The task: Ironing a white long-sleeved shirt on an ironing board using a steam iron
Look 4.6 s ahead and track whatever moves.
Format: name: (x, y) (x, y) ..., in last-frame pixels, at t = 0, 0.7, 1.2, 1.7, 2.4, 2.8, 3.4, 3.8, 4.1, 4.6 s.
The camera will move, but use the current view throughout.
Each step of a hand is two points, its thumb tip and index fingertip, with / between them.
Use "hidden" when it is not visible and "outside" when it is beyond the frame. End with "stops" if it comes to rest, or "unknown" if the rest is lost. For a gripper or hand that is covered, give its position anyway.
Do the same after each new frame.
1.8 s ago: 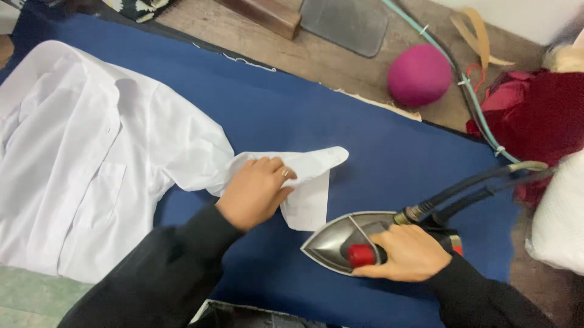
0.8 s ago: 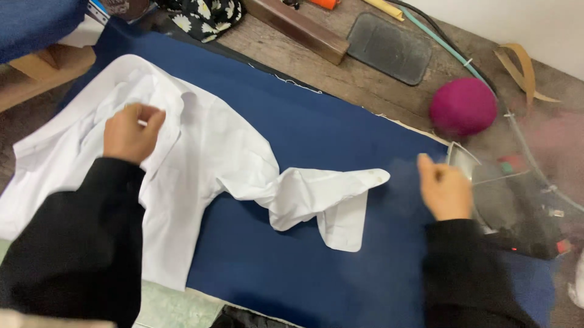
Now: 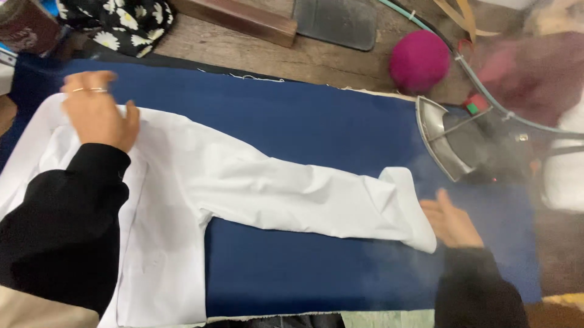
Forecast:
white long-sleeved shirt: (169, 196) (194, 195) (222, 195) (217, 184) (207, 199) (213, 214) (215, 198) (224, 183) (224, 183) (220, 198)
left hand: (130, 106)/(118, 83) (179, 109)/(178, 110) (207, 106)/(208, 102) (259, 225)/(270, 208) (254, 227)/(256, 215) (252, 180)/(251, 165) (215, 111)/(214, 102) (300, 186)/(296, 150) (280, 166)/(271, 133) (215, 119)/(204, 106)
right hand: (438, 192)/(418, 205) (494, 220)/(497, 210) (493, 218)/(484, 223) (486, 236)/(495, 233) (404, 212)/(423, 191) (409, 211)/(429, 189) (405, 216)/(427, 196) (381, 212)/(396, 189) (474, 152)/(510, 129) (464, 109)/(480, 132)

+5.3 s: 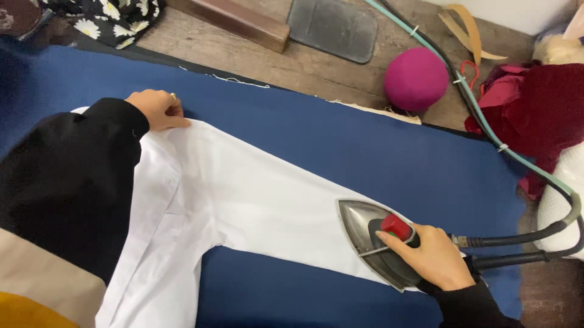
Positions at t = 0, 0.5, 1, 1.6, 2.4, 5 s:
white long-sleeved shirt: (182, 210) (182, 214) (178, 224) (182, 220) (181, 217) (191, 158)
steam iron with red button: (397, 248) (318, 215) (263, 191) (317, 244) (349, 231) (436, 160)
left hand: (188, 124)/(173, 124) (185, 123)/(176, 110) (187, 177)/(186, 168) (183, 173)/(187, 162) (187, 174)/(191, 163) (39, 222)/(45, 215)
right hand: (379, 236)/(394, 246) (289, 199)/(321, 222) (231, 174)/(266, 186) (294, 265)/(325, 255) (338, 213)/(359, 218) (474, 278)/(474, 271)

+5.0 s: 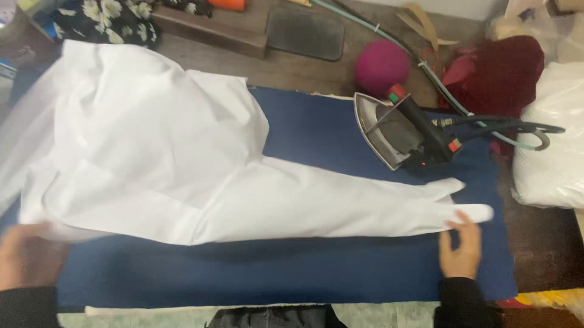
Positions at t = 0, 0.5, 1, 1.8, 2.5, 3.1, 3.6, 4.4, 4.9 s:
white long-sleeved shirt: (187, 159) (185, 182) (184, 158) (188, 178) (188, 178) (188, 178) (186, 181) (176, 178) (176, 177)
steam iron with red button: (403, 132) (403, 132) (403, 132) (403, 132) (403, 132) (399, 133) (393, 165) (361, 211) (270, 223)
left hand: (55, 229)/(60, 224) (54, 262)/(37, 247) (255, 182)/(255, 173) (262, 202)/(272, 180) (255, 236)/(264, 205) (208, 259)/(208, 229) (177, 250)/(150, 242) (164, 244)/(162, 248) (167, 247)/(164, 249)
right hand: (450, 231)/(449, 224) (436, 246)/(428, 236) (439, 199)/(446, 186) (392, 204)/(391, 192) (378, 232)/(376, 216) (397, 113)/(400, 120) (390, 147)/(411, 159) (342, 211)/(360, 211) (238, 245)/(273, 227)

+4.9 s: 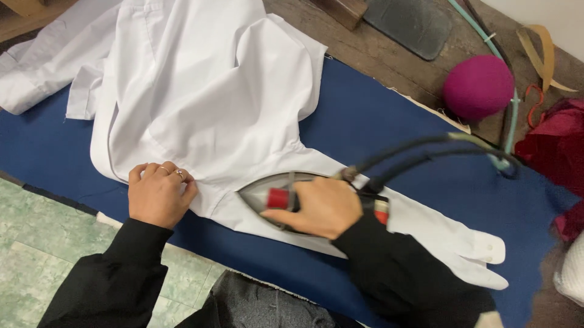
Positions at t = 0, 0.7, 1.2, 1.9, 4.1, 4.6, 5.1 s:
white long-sleeved shirt: (219, 118) (221, 128) (224, 110) (223, 120) (234, 207) (271, 175) (264, 159)
steam iron with red button: (301, 205) (404, 234) (369, 229) (437, 155) (452, 167) stops
left hand: (189, 184)/(185, 184) (184, 179)/(179, 180) (194, 182)/(190, 179) (89, 167)/(79, 153) (56, 11)/outside (184, 77)/(180, 73) unknown
right hand: (264, 215)/(303, 210) (384, 244)/(401, 231) (347, 241)/(380, 231) (442, 127)/(465, 156) outside (486, 305)/(482, 313) (523, 311)/(514, 300)

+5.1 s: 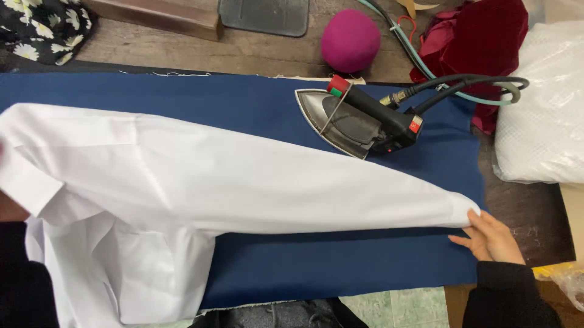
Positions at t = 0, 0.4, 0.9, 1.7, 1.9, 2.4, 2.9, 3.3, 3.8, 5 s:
white long-sleeved shirt: (169, 196) (176, 205) (176, 206) (183, 210) stops
right hand: (469, 212)/(461, 206) (453, 217)/(449, 216) (444, 216)/(445, 220) (377, 194)/(371, 186) (354, 202)/(351, 196) (330, 246)/(336, 232) (295, 231)/(290, 219) (362, 214)/(376, 192) (349, 224)/(359, 198) (325, 245)/(321, 214)

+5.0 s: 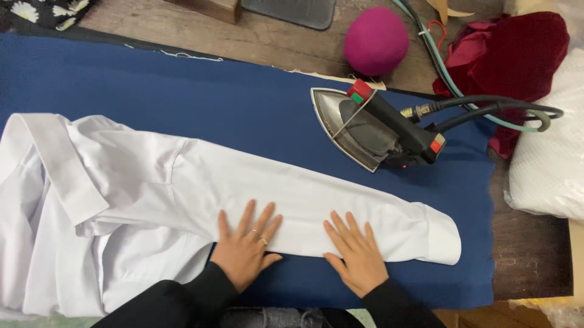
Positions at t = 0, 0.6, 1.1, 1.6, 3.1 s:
white long-sleeved shirt: (173, 210) (173, 210) (166, 221) (153, 214) (132, 228)
steam iron with red button: (372, 129) (367, 129) (340, 175) (368, 224) (387, 239)
left hand: (282, 259)/(280, 216) (143, 161)/(120, 146) (68, 159)/(55, 165) (77, 146)/(79, 158) (52, 127)/(42, 152)
right hand: (325, 255)/(325, 222) (364, 107)/(368, 120) (335, 161)/(356, 174) (352, 221)/(368, 231) (366, 228)/(400, 236)

